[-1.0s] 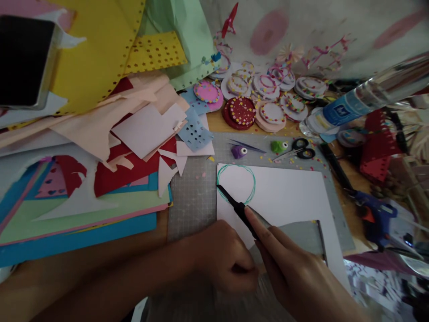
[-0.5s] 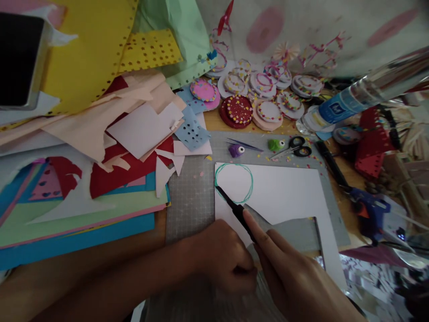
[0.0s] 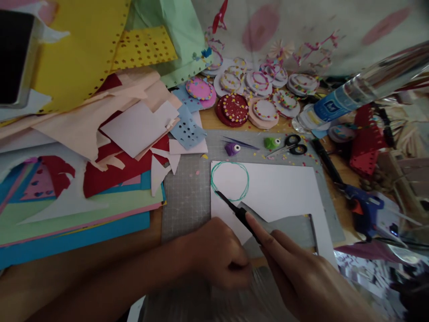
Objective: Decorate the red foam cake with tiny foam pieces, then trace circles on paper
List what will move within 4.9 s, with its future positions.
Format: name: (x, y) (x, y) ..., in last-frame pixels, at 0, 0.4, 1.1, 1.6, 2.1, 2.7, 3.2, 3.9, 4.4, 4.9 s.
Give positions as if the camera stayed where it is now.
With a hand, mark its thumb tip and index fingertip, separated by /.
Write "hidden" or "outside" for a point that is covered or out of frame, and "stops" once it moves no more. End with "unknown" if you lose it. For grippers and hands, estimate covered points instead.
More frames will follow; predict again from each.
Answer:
black craft knife: (243, 216) (250, 216) (272, 205) (275, 206) (273, 209) (270, 213) (278, 206) (287, 198) (286, 183) (285, 171)
white paper sheet with green circle: (260, 195) (260, 194) (266, 192) (269, 193) (271, 195) (277, 201) (277, 199) stops
left hand: (240, 269)/(223, 272) (245, 269)/(224, 270) (244, 266)/(227, 271) (249, 262)/(230, 271) (251, 258)/(235, 268) (239, 228)/(226, 187) stops
right hand: (278, 251)/(249, 213) (298, 247)/(256, 213) (330, 225)/(267, 202) (334, 226)/(273, 204) unknown

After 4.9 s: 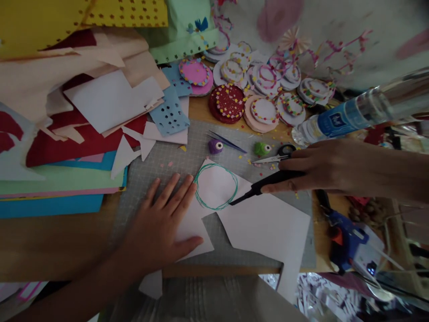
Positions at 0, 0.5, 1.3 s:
black craft knife: (264, 183) (264, 171) (255, 157)
right hand: (297, 173)/(260, 185) (296, 156)/(262, 174) (273, 137)/(252, 159)

